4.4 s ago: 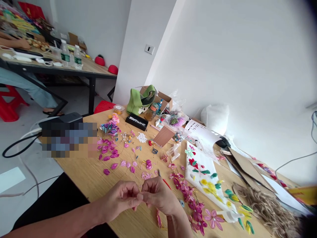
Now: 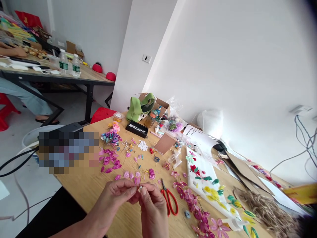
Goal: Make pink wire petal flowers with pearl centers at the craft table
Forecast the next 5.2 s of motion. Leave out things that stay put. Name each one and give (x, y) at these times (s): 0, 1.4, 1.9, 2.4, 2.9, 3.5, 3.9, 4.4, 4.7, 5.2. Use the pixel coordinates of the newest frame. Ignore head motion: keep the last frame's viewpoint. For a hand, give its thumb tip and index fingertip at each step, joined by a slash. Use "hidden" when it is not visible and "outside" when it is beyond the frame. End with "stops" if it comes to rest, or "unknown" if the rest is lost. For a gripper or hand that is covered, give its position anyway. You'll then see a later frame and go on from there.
pink wire petal flower: (137, 190) (140, 200) (138, 191) (139, 192) (139, 195) (140, 198) (139, 197) (140, 205) (137, 212) (136, 218)
white pearl on wire: (140, 188) (140, 196) (138, 196) (139, 193) (140, 198) (139, 201) (138, 204) (136, 208) (136, 214) (134, 220)
left hand: (140, 187)/(141, 194) (143, 197)/(140, 206) (140, 193)/(138, 199) (141, 195)/(139, 202) (142, 200)/(141, 206) (144, 201)/(142, 209) (143, 199)/(140, 208) (138, 208)/(137, 218) (138, 214)/(135, 224) (137, 221)/(131, 230)
right hand: (143, 189)/(140, 188) (145, 196)/(142, 194) (142, 202)/(138, 202) (142, 200)/(139, 198) (144, 197)/(139, 199) (143, 198)/(139, 199) (142, 198)/(139, 198) (149, 199)/(141, 209) (142, 203)/(139, 213) (139, 206)/(136, 223)

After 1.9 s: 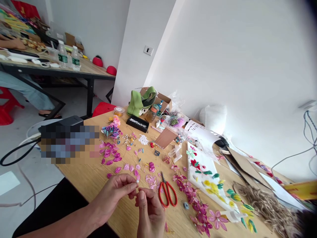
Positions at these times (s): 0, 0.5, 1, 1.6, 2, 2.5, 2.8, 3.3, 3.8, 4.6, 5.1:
pink wire petal flower: (138, 182) (138, 183) (138, 186) (139, 189) (138, 188) (139, 195) (137, 201) (135, 207) (134, 215) (139, 199) (143, 195)
white pearl on wire: (138, 187) (138, 185) (139, 189) (138, 192) (137, 194) (135, 198) (135, 204) (133, 209) (133, 217) (136, 204) (141, 202)
pink wire petal: hidden hidden hidden hidden hidden hidden hidden hidden hidden (165, 219) (150, 212)
left hand: (139, 184)/(137, 190) (140, 186)/(139, 192) (141, 191)/(140, 196) (143, 191)/(141, 199) (142, 189)/(139, 198) (137, 198)/(136, 207) (137, 203)/(134, 212) (135, 210)/(130, 218) (134, 215)/(128, 223) (136, 205)/(132, 211) (141, 203)/(140, 210)
right hand: (141, 192)/(137, 192) (141, 191)/(138, 189) (143, 188)/(139, 190) (142, 189)/(139, 190) (141, 189)/(138, 189) (148, 190)/(140, 199) (141, 193)/(138, 203) (138, 196)/(135, 212) (134, 200)/(133, 226) (165, 223)/(165, 237) (153, 210)/(150, 216)

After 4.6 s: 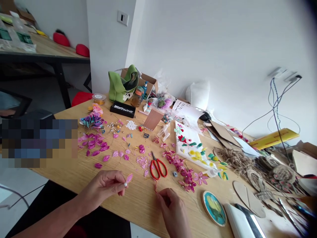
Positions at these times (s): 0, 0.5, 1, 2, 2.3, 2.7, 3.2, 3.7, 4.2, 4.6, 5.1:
pink wire petal flower: (129, 179) (131, 176) (126, 172) (126, 180) (125, 181) (125, 182) (126, 183) (120, 178) (123, 176) (125, 175) (125, 173)
white pearl on wire: (125, 184) (130, 182) (125, 178) (122, 185) (123, 187) (123, 188) (124, 189) (117, 180) (121, 177) (123, 177) (123, 174)
pink wire petal: (157, 189) (139, 188) (133, 178) (127, 188) (126, 189) (126, 191) (126, 191) (123, 183) (127, 179) (128, 179) (129, 176)
pink wire petal: hidden hidden hidden hidden hidden hidden hidden (154, 184) (155, 184) (142, 191) (131, 184)
left hand: (126, 185)/(123, 191) (129, 183)/(130, 189) (125, 178)/(125, 186) (123, 185)/(125, 191) (123, 187)/(125, 191) (124, 189)/(126, 192) (125, 189)/(128, 194) (119, 184)/(118, 188) (123, 179)/(120, 186) (126, 178)/(126, 184) (126, 176)/(127, 183)
right hand: (157, 192)/(157, 202) (142, 186)/(140, 191) (132, 178)/(131, 181) (127, 181)/(126, 194) (127, 182)/(126, 195) (126, 183)/(125, 196) (127, 183)/(126, 196) (165, 178)/(158, 187) (156, 183)/(156, 193) (144, 191)/(141, 196) (131, 186)/(130, 187)

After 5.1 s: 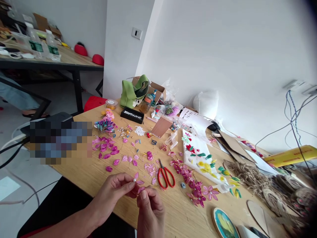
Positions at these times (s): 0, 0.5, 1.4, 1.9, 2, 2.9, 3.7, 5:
pink wire petal flower: (137, 179) (135, 176) (135, 181) (135, 187) stops
pink wire petal: (141, 190) (140, 189) (144, 202) (143, 190) (142, 189) (136, 189) (135, 189) hidden
left hand: (138, 182)/(139, 189) (136, 179)/(134, 187) (135, 184)/(132, 194) (130, 191)/(132, 196) (129, 191)/(132, 196) (133, 189)/(130, 197) (131, 190)/(130, 196) (131, 185)/(132, 194)
right hand: (142, 193)/(140, 193) (147, 190)/(139, 191) (144, 197)/(143, 203) (144, 191)/(141, 189) (143, 191)/(138, 191) (137, 191)/(133, 184) (137, 188)/(133, 196) (142, 183)/(145, 176)

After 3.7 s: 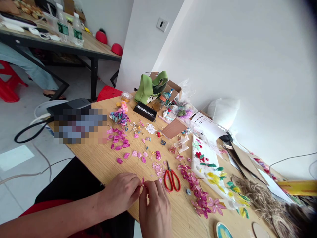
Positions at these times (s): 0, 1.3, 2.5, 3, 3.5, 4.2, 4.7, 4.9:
pink wire petal flower: (143, 183) (144, 182) (140, 186) (139, 184) (137, 202) (138, 205) (138, 198) (137, 200)
white pearl on wire: hidden hidden (137, 189) (136, 187) (135, 204) (135, 206) (135, 200) (134, 202)
pink wire petal: (145, 187) hidden (144, 190) (143, 189) (140, 208) (141, 212) (140, 206) (140, 209)
left hand: (140, 186)/(138, 192) (141, 182)/(140, 190) (139, 190)/(137, 197) (138, 187)/(138, 194) (135, 205)/(136, 209) (137, 206)/(132, 210) (136, 201)/(131, 201) (136, 203)/(130, 204)
right hand: (147, 186)/(142, 193) (155, 184)/(157, 176) (144, 191)/(141, 189) (141, 192)/(140, 188) (137, 188)/(136, 193) (138, 191)/(138, 195) (141, 197)/(139, 208) (143, 193)/(140, 201)

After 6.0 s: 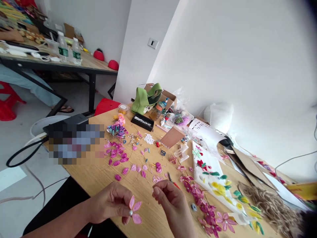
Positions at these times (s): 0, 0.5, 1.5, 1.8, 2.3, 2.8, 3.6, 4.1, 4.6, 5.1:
pink wire petal flower: (134, 210) (124, 195) (130, 184) (131, 180) (142, 206) (142, 208) (141, 210) (141, 212) (142, 212) (140, 204)
white pearl on wire: (131, 213) (121, 197) (128, 185) (130, 182) hidden hidden hidden (141, 212) (142, 213) (140, 204)
pink wire petal: (137, 219) (127, 203) (134, 190) (135, 185) hidden hidden hidden hidden hidden hidden
pink wire petal: hidden hidden (174, 215) (164, 223) (145, 213) (144, 214) (143, 215) (143, 217) (144, 218) (143, 209)
left hand: (132, 215)/(129, 218) (123, 198)/(120, 205) (130, 188)/(123, 200) (131, 186)/(128, 198) (145, 207)/(141, 219) (146, 211)/(143, 219) (144, 212)/(142, 219) (143, 215)/(141, 221) (145, 217)/(142, 225) (142, 208)/(142, 216)
right hand: (153, 186)/(153, 193) (162, 172)/(160, 175) (175, 217)/(174, 223) (167, 226)/(163, 229) (148, 220)/(142, 219) (146, 221)/(142, 218) (147, 220)/(141, 218) (147, 221)/(142, 222) (146, 223)/(141, 221) (148, 224)/(151, 220)

